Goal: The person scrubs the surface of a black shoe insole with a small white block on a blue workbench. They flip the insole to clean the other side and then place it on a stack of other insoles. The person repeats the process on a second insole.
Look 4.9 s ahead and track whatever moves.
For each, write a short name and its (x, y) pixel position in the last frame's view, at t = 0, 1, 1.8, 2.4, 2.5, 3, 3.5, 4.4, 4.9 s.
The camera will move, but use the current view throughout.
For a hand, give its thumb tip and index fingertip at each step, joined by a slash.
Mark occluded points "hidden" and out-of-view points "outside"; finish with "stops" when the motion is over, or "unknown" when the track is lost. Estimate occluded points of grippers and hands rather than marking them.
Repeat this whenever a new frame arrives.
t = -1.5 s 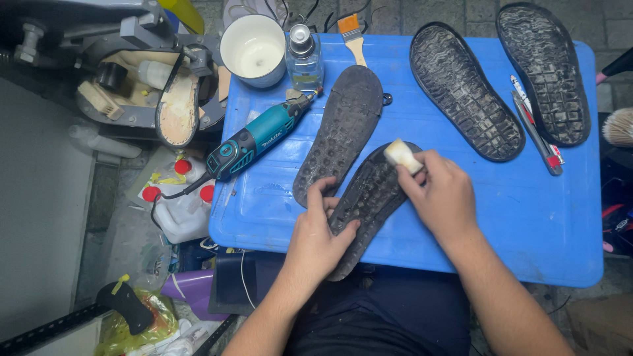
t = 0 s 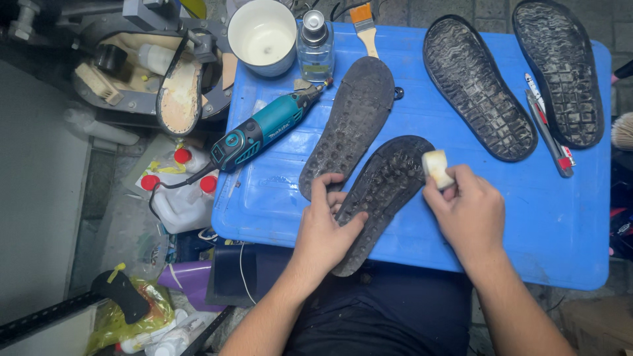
black studded insole: (378, 200) (375, 185) (375, 188) (438, 131) (463, 102) (498, 49) (516, 29) (503, 38) (503, 38)
dark gray studded insole: (348, 128) (348, 128) (348, 128) (348, 128) (348, 128) (348, 128) (348, 128) (348, 123) (379, 166)
small white block: (437, 168) (360, 251) (439, 211) (532, 194) (529, 193) (524, 191) (521, 190) (518, 186) (512, 173)
left hand: (364, 214)/(339, 177) (353, 194)/(332, 167) (389, 209)/(333, 152) (445, 139)/(398, 83) (472, 109)/(424, 51) (517, 52)/outside (481, 70)/outside (351, 167)/(317, 108) (334, 198)/(345, 156)
right hand: (429, 182)/(446, 180) (362, 271)/(366, 248) (449, 227)/(444, 205) (536, 211)/(537, 190) (532, 210)/(532, 190) (529, 209)/(528, 187) (525, 207)/(523, 186) (523, 203)/(516, 186) (522, 187)/(510, 174)

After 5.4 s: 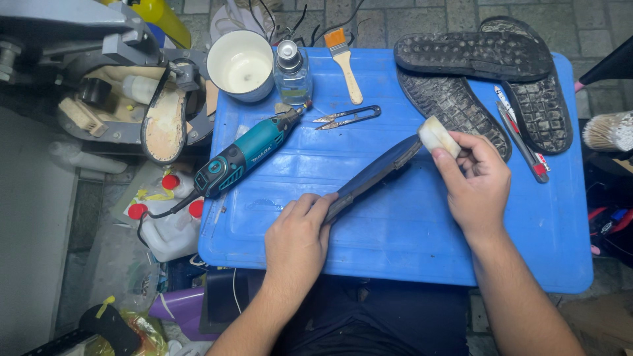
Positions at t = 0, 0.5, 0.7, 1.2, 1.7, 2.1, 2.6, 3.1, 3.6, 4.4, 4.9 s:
dark gray studded insole: (368, 180) (365, 180) (366, 180) (363, 178) (361, 178) (358, 179) (358, 179) (358, 179) (358, 179) (355, 164) (357, 162)
small white block: (438, 138) (407, 172) (432, 154) (419, 161) (406, 159) (366, 189) (383, 176) (391, 170) (362, 192) (350, 186) (351, 185)
left hand: (329, 222)/(333, 194) (325, 223)/(333, 195) (325, 224)/(333, 194) (325, 222)/(330, 195) (330, 219)/(321, 200) stops
right hand: (438, 152)/(445, 135) (404, 187)/(422, 170) (427, 164)/(442, 150) (415, 172)/(434, 156) (399, 172)/(420, 156) (369, 201)/(378, 183) (383, 188)/(396, 170) (393, 180)/(406, 164) (364, 202)/(373, 183) (350, 201)/(358, 183) (354, 199)/(360, 180)

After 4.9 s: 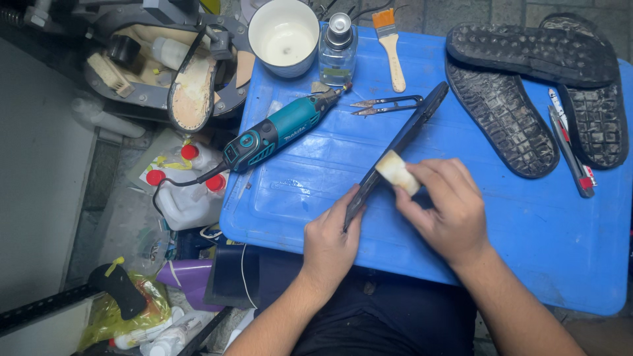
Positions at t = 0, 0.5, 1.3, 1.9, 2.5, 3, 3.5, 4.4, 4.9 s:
dark gray studded insole: (394, 150) (392, 149) (393, 146) (391, 145) (394, 149) (397, 143) (403, 140) (412, 148) (418, 145)
small white block: (398, 172) (396, 170) (364, 210) (374, 209) (383, 207) (378, 214) (399, 204) (436, 199) (448, 200)
left hand: (362, 207)/(357, 186) (360, 209)/(350, 195) (353, 208)/(350, 188) (358, 200)/(352, 187) (360, 203)/(359, 182) (367, 189)/(364, 174) (366, 190)/(372, 174) (399, 186)/(392, 190) (408, 182)/(405, 180)
right hand: (398, 187)/(410, 167) (396, 185)/(407, 165) (367, 225)/(374, 203) (376, 221)/(387, 200) (384, 217)/(396, 198) (382, 224)/(395, 207) (398, 215)/(414, 197) (432, 209)/(455, 194) (441, 211)/(466, 194)

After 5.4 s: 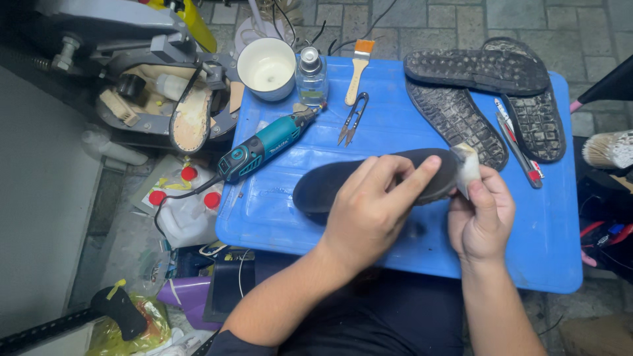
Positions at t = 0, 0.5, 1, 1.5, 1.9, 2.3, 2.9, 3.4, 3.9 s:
dark gray studded insole: (376, 182) (358, 178) (358, 174) (356, 172) (354, 173) (338, 172) stops
small white block: (467, 168) (438, 166) (443, 168) (435, 168) (431, 170) (421, 148) (411, 147) (371, 168) (403, 149)
left hand: (407, 197)/(429, 164) (398, 187)/(410, 153) (406, 176)/(412, 149) (404, 174)/(409, 148) (403, 171)/(405, 149) (390, 160)/(381, 154) (320, 185)/(319, 155) (320, 189)/(311, 174) (325, 190)/(315, 177)
right hand: (478, 183)/(466, 167) (447, 178)/(435, 165) (444, 184)/(447, 171) (436, 185)/(446, 169) (424, 182)/(440, 170) (419, 159)/(425, 151) (407, 154)/(413, 151) (363, 178)/(375, 169) (395, 160)/(407, 153)

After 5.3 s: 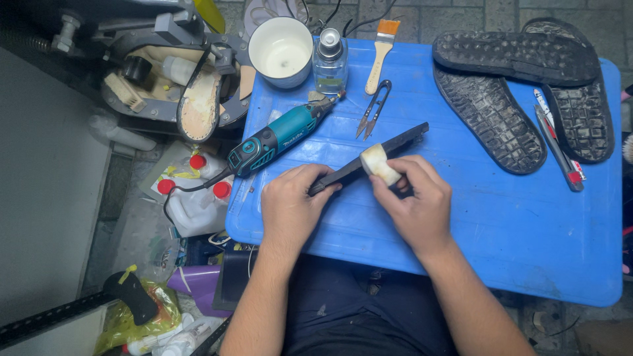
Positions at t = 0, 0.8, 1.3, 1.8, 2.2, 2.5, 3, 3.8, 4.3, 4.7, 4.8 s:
dark gray studded insole: (358, 165) (356, 163) (363, 160) (357, 161) (357, 157) (363, 151) (356, 155) (362, 149) stops
small white block: (380, 164) (380, 162) (439, 132) (423, 136) (436, 126) (371, 157) (385, 146) (362, 161) (377, 155) (354, 159) (351, 163)
right hand: (375, 178)/(389, 164) (376, 177)/(388, 163) (433, 139)/(438, 138) (417, 147)/(430, 139) (430, 133)/(439, 132) (365, 171)/(379, 157) (377, 160)/(391, 149) (361, 172)/(371, 156) (381, 165)/(389, 146) (371, 166)/(358, 144) (373, 165)/(352, 145)

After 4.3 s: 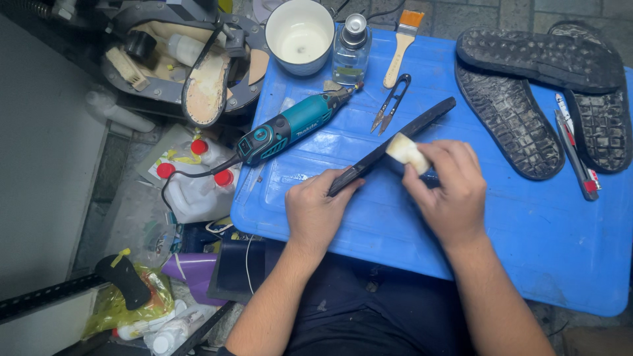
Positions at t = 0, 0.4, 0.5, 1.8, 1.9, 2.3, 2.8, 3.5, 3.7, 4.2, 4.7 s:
dark gray studded insole: (389, 146) (392, 146) (394, 145) (381, 145) (392, 147) (406, 138) (410, 131) (427, 139) (441, 134) (467, 125) (469, 119)
small white block: (408, 153) (385, 156) (381, 160) (413, 133) (409, 137) (377, 187) (376, 193) (460, 166) (470, 165) (490, 177) (459, 184)
left hand: (362, 180)/(351, 173) (364, 181)/(353, 171) (364, 181)/(353, 170) (349, 181)/(336, 175) (359, 179)/(346, 169) (365, 179)/(361, 166) (368, 180)/(366, 168) (405, 178)/(405, 166) (432, 167)/(427, 162) (459, 163)/(461, 156) (454, 159)/(463, 148)
right hand: (409, 164)/(422, 145) (400, 165)/(392, 140) (402, 164)/(385, 142) (411, 149)/(424, 129) (405, 152)/(421, 133) (377, 200)/(390, 181) (376, 206)/(391, 189) (451, 176)/(470, 166) (464, 180)/(481, 169) (475, 183)/(505, 179) (455, 196)/(482, 184)

